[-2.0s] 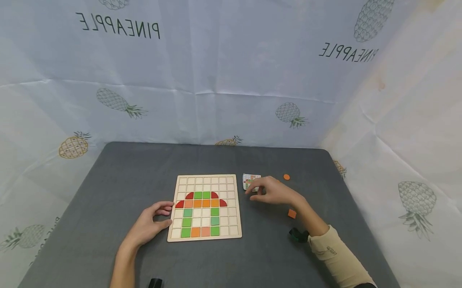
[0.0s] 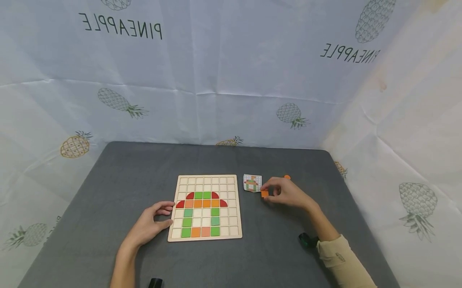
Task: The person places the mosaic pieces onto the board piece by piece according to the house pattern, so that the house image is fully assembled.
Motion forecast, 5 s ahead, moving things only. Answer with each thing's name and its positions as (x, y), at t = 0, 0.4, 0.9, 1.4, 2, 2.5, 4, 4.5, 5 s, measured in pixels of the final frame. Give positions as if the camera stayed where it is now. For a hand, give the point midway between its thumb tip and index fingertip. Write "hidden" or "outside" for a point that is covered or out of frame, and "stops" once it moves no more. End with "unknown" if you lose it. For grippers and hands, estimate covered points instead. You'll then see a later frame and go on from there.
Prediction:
orange square tile: (265, 194) (239, 185) (213, 185) (206, 188) stops
orange round tile: (277, 183) (277, 183) (277, 183) (277, 183) (277, 183) (277, 183) (276, 184) (255, 173) (227, 172)
right hand: (264, 197) (237, 188) (210, 188) (202, 190) (207, 187) (232, 177) (275, 185) (253, 176) (225, 176)

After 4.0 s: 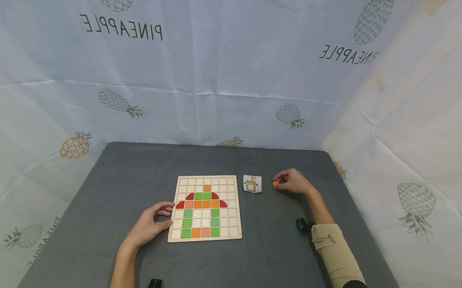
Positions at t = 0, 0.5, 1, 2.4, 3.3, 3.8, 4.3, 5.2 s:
orange round tile: (276, 184) (255, 173) (227, 173) (207, 181) stops
orange round tile: (287, 178) (287, 178) (287, 178) (287, 178) (287, 178) (287, 178) (284, 178) (237, 172)
right hand: (275, 186) (253, 177) (224, 176) (230, 170) (276, 173) (284, 181) (283, 180) (234, 174)

